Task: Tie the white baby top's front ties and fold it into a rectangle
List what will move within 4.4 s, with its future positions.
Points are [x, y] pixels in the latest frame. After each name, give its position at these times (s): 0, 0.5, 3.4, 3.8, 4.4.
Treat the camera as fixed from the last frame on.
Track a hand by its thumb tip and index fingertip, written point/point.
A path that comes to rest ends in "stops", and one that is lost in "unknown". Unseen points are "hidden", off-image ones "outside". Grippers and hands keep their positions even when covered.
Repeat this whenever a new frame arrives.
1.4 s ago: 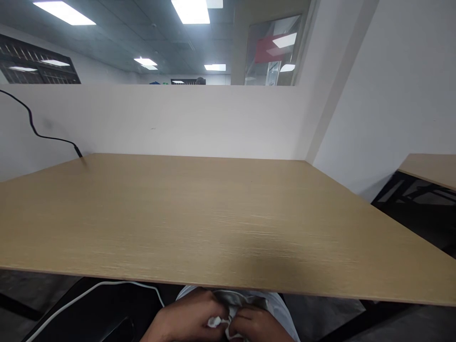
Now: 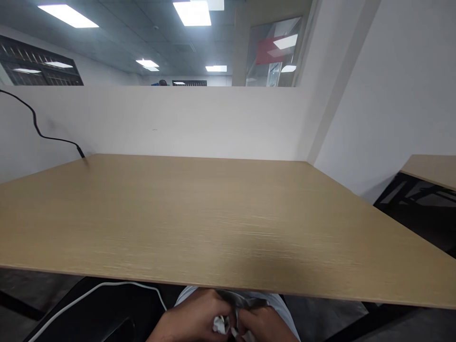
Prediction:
white patterned baby top: [228, 326] [233, 327] [224, 320] [224, 322] [250, 295]
left hand: [225, 340]/[236, 336] [225, 337]/[232, 330] [201, 302]/[203, 294] [189, 318]/[192, 323] [187, 246]/[189, 248]
right hand: outside/[238, 337] [241, 340]/[233, 324] [267, 297]/[259, 295] [272, 338]/[259, 330] unknown

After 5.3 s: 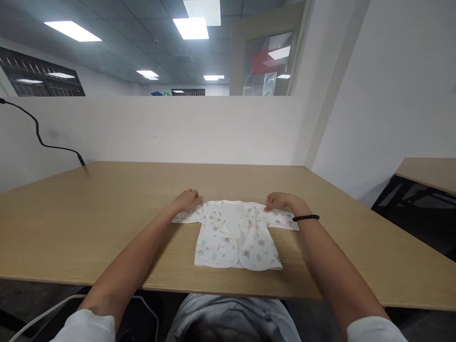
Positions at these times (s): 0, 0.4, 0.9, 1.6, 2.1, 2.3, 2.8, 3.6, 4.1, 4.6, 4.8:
left hand: [203, 202]/[198, 202] [198, 204]/[196, 202] [220, 210]/[214, 215] [229, 212]/[228, 219] [233, 231]/[237, 220] [233, 231]/[236, 220] [227, 224]/[230, 220] [225, 214]/[228, 215] stops

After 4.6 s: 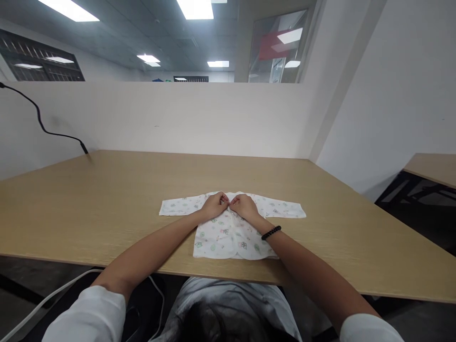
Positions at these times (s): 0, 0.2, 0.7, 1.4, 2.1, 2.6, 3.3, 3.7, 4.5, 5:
left hand: [227, 204]/[227, 203] [226, 205]/[227, 202] [226, 206]/[226, 202] [225, 206]/[228, 205] [225, 208]/[229, 207] [225, 212]/[228, 212] [226, 212]/[228, 216] [226, 213]/[231, 215] [234, 216]/[234, 216] [234, 216]/[231, 216]
right hand: [232, 207]/[232, 207] [233, 207]/[232, 208] [233, 208]/[231, 209] [236, 206]/[233, 206] [235, 207]/[232, 206] [234, 205]/[235, 207] [231, 217]/[236, 215] [234, 219]/[237, 216] [242, 217]/[240, 215] [242, 217]/[239, 216]

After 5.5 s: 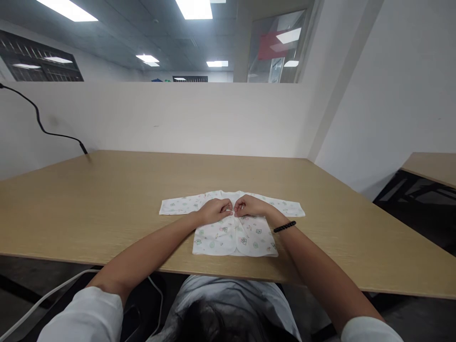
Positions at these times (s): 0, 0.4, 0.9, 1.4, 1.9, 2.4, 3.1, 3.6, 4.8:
left hand: [231, 214]/[231, 213] [230, 214]/[229, 216] [225, 215]/[231, 217] [223, 217]/[226, 217] [233, 229]/[231, 226] [232, 230]/[232, 227] [234, 230]/[230, 227] [236, 229]/[234, 229] [232, 221]/[235, 204]
right hand: [239, 217]/[237, 216] [237, 214]/[239, 217] [236, 213]/[241, 215] [231, 230]/[244, 222] [246, 238]/[241, 224] [240, 235]/[247, 227] [242, 229]/[242, 230] [240, 228]/[240, 228] [241, 202]/[244, 194]

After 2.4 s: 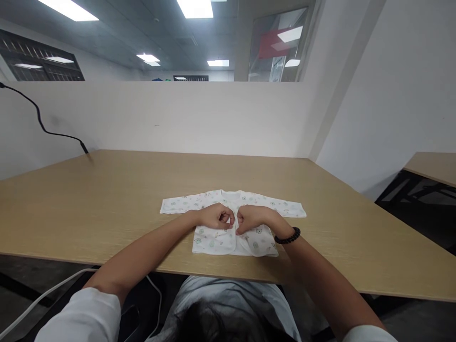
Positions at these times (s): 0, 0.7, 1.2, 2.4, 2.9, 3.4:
white patterned baby top: [234, 223] [234, 223] [234, 223] [234, 219] [233, 220] [229, 181]
left hand: [233, 230]/[232, 227] [234, 230]/[231, 227] [236, 229]/[234, 229] [232, 221]/[236, 204] [209, 199]/[207, 196] [199, 178]/[200, 173]
right hand: [241, 235]/[247, 227] [243, 229]/[242, 231] [240, 228]/[240, 228] [242, 202]/[244, 194] [256, 195]/[257, 194] [252, 179]/[255, 181]

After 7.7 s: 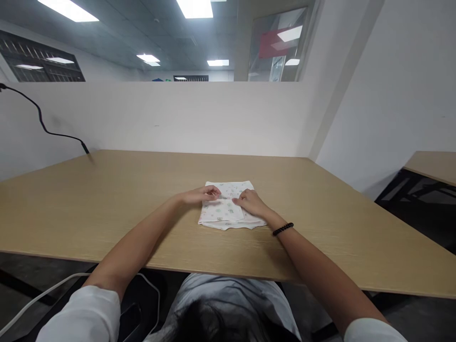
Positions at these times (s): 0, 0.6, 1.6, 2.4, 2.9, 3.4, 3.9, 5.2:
white patterned baby top: [230, 206] [233, 206] [232, 199] [233, 196] [231, 195] [229, 196] stops
left hand: [219, 199]/[222, 195] [215, 219]/[216, 209] [208, 218]/[210, 212] [214, 200]/[218, 199] [214, 190]/[211, 188] [211, 195]/[206, 179] [228, 208]/[225, 194] [206, 191]/[205, 188]
right hand: [233, 199]/[242, 206] [249, 212]/[249, 206] [253, 212]/[252, 209] [262, 201]/[260, 200] [251, 190]/[254, 181] [252, 194]/[248, 190] [242, 198]/[242, 191] [250, 193]/[255, 190]

